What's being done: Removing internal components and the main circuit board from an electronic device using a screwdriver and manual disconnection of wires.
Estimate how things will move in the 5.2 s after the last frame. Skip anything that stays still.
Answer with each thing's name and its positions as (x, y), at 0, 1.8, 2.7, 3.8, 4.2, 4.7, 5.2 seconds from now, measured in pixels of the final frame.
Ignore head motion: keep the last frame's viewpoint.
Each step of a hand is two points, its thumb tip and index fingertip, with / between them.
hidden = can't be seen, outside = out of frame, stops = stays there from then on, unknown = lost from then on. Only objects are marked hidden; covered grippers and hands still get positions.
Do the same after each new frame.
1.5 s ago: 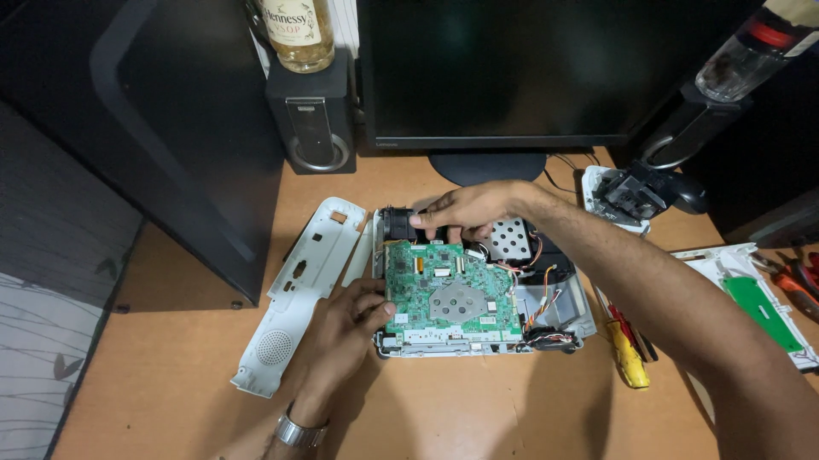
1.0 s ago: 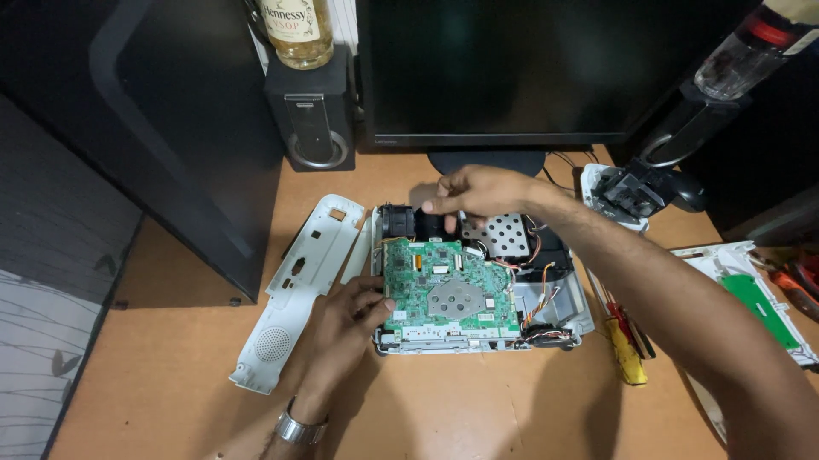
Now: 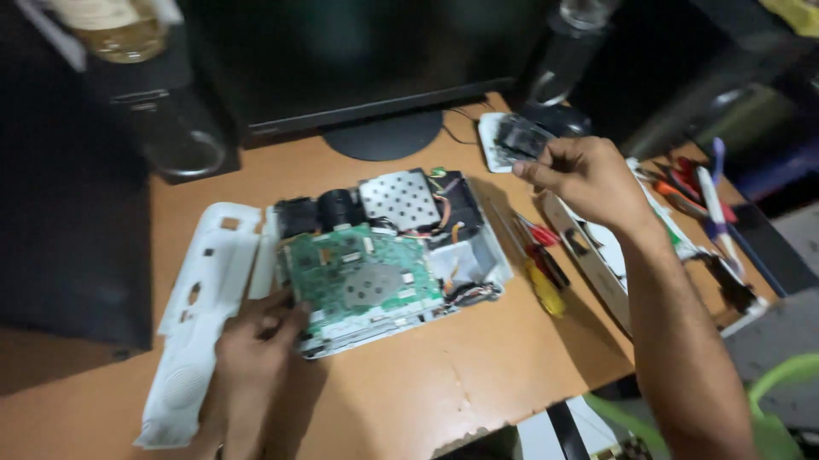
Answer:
small red-handled screwdriver: (537, 233) (537, 233) hidden (394, 247) (387, 253) (384, 254) (404, 245)
left hand: (303, 309)/(301, 291) (271, 316)/(264, 318) (297, 321)/(298, 315) (293, 324)/(295, 325) (295, 324)/(298, 324) (303, 323)/(304, 324) (302, 324)/(306, 327)
right hand: (514, 169)/(543, 190) (566, 250)/(573, 252) (523, 239)/(530, 240) (386, 256)/(384, 248) (376, 259)/(376, 255) (375, 258)/(373, 261) (367, 261)/(376, 255)

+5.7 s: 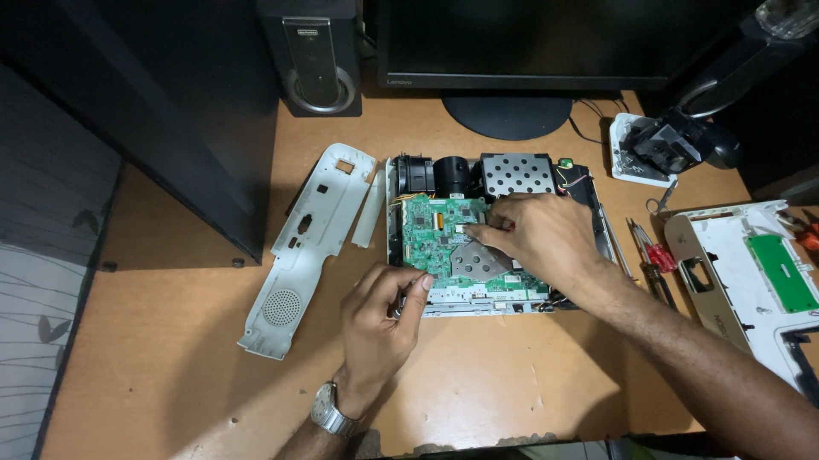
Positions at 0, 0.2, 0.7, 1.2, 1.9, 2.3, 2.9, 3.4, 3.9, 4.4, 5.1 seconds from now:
small red-handled screwdriver: (504, 226) (504, 227) (513, 214) (518, 240) hidden hidden hidden hidden hidden hidden hidden
left hand: (426, 280)/(424, 283) (426, 281)/(425, 284) (440, 280)/(437, 263) (445, 281)/(440, 260) (483, 244)/(487, 224) (486, 244)/(487, 223) (485, 241)/(487, 214) (485, 242)/(485, 214) (445, 208)/(461, 197) (425, 229)/(431, 210) (435, 242)/(430, 218)
right hand: (468, 230)/(507, 237) (468, 228)/(499, 232) (476, 222)/(504, 221) (518, 253)/(508, 245) (504, 253)/(496, 253) (504, 257)/(499, 237) (498, 258)/(487, 242) (498, 257)/(484, 236) (512, 258)/(489, 231) (490, 208)/(476, 208) (445, 202)/(458, 204)

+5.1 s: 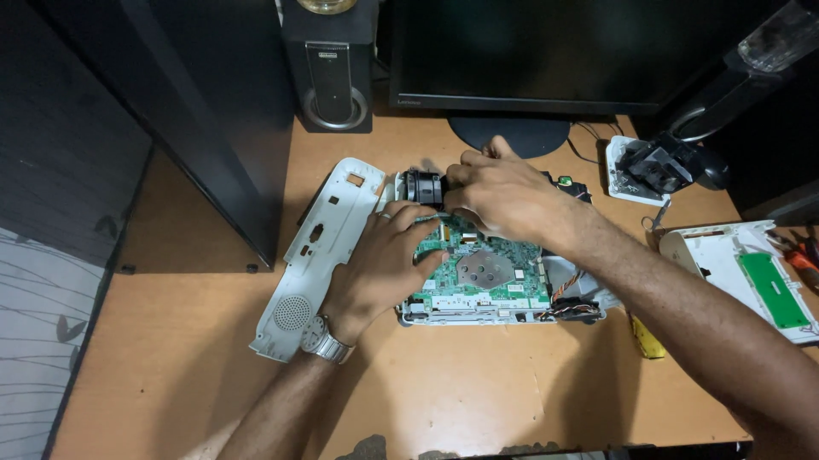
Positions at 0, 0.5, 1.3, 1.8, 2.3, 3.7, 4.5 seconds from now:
small red-handled screwdriver: hidden hidden hidden hidden hidden (467, 197) (447, 197)
left hand: (445, 251)/(438, 229) (445, 250)/(439, 228) (445, 251)/(441, 226) (445, 252)/(439, 228) (444, 254)/(439, 224) (417, 248)/(402, 217) (421, 246)/(409, 221)
right hand: (453, 215)/(466, 216) (452, 219)/(459, 216) (446, 240)/(457, 216) (449, 228)/(457, 220) (454, 209)/(462, 205) (463, 194)/(459, 201) (448, 206)/(453, 212)

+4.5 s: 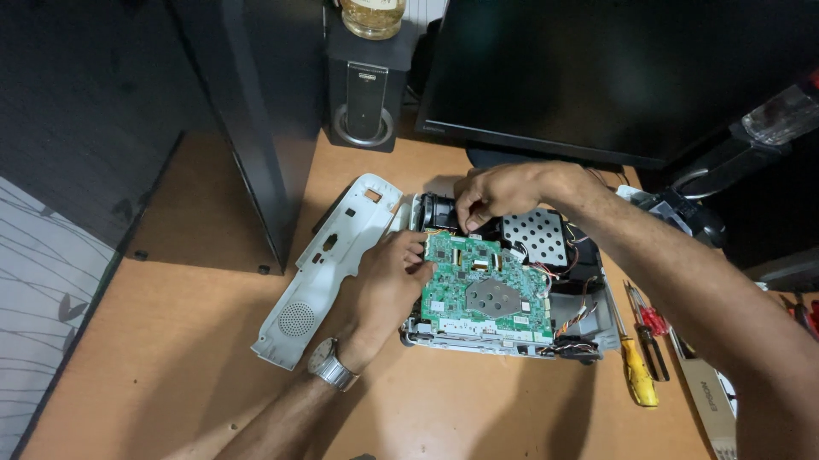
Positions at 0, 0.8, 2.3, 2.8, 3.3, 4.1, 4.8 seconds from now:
small red-handled screwdriver: (465, 221) (475, 228) (479, 224) (485, 219) (485, 223) (479, 221) (493, 221)
left hand: (434, 265)/(424, 240) (432, 266)/(423, 241) (468, 262)/(464, 249) (473, 262)/(470, 256) (475, 269)/(464, 258) (464, 267)/(460, 249) (462, 259)/(457, 262)
right hand: (465, 229)/(468, 236) (471, 235)/(474, 236) (469, 237)/(476, 239) (472, 232)/(473, 235) (473, 236)/(473, 241) (466, 240)/(466, 241) (477, 217)/(476, 213)

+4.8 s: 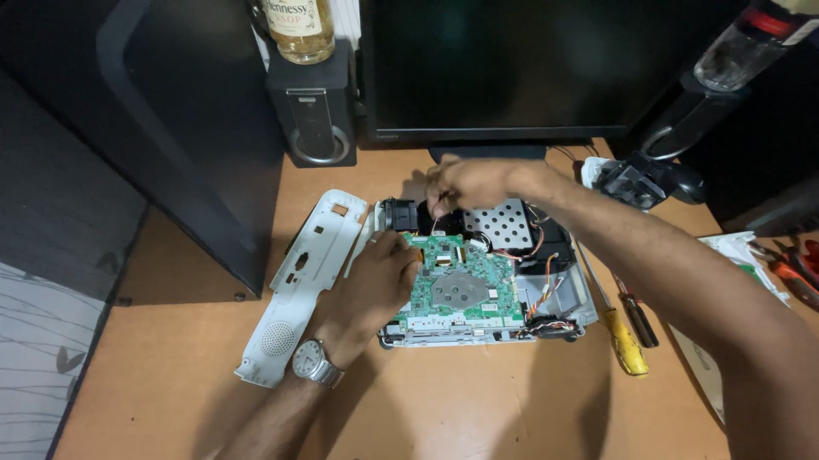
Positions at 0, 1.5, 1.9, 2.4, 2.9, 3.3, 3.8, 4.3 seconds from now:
small red-handled screwdriver: (436, 218) hidden hidden (632, 284) stops
orange wire with white connector: hidden (390, 235) (390, 235) (394, 234) (396, 234) (398, 232) (400, 231) (408, 228)
left hand: (422, 259)/(422, 262) (369, 241)/(374, 246) (371, 238)/(375, 238) (381, 239)/(377, 236) (379, 237)/(376, 239) (382, 230)/(380, 235) (392, 231)/(391, 232) (398, 222)/(400, 222)
right hand: (430, 217)/(434, 212) (595, 291)/(581, 289) (609, 270)/(598, 262) (437, 241)/(431, 233) (423, 243)/(418, 237) (419, 242)/(415, 232) (417, 244)/(415, 234) (420, 244)/(416, 240)

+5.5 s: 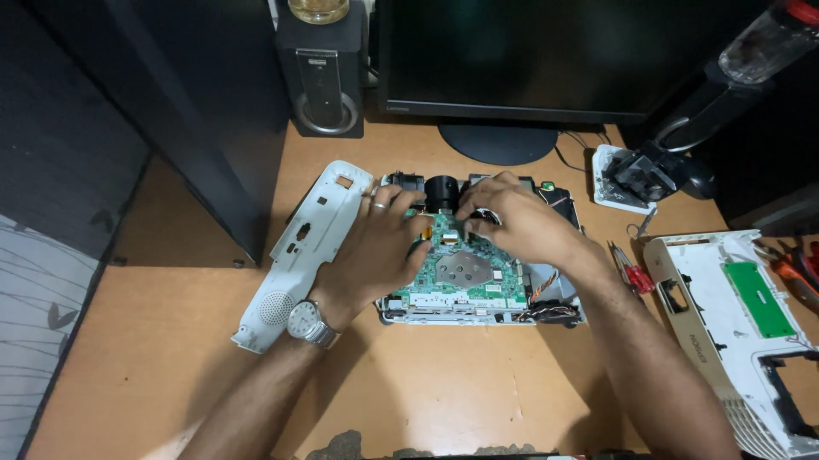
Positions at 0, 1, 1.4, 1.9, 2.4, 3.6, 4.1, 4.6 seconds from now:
left hand: (429, 242)/(427, 227) (455, 260)/(452, 229) (466, 269)/(460, 221) (441, 271)/(432, 221) (428, 258)/(430, 224) (471, 248)/(475, 229) stops
right hand: (470, 224)/(464, 219) (526, 233)/(515, 230) (529, 277)/(534, 258) (534, 276)/(539, 254) (540, 258)/(540, 241) (523, 231)/(512, 227) (526, 231)/(523, 229) (519, 227)/(511, 227)

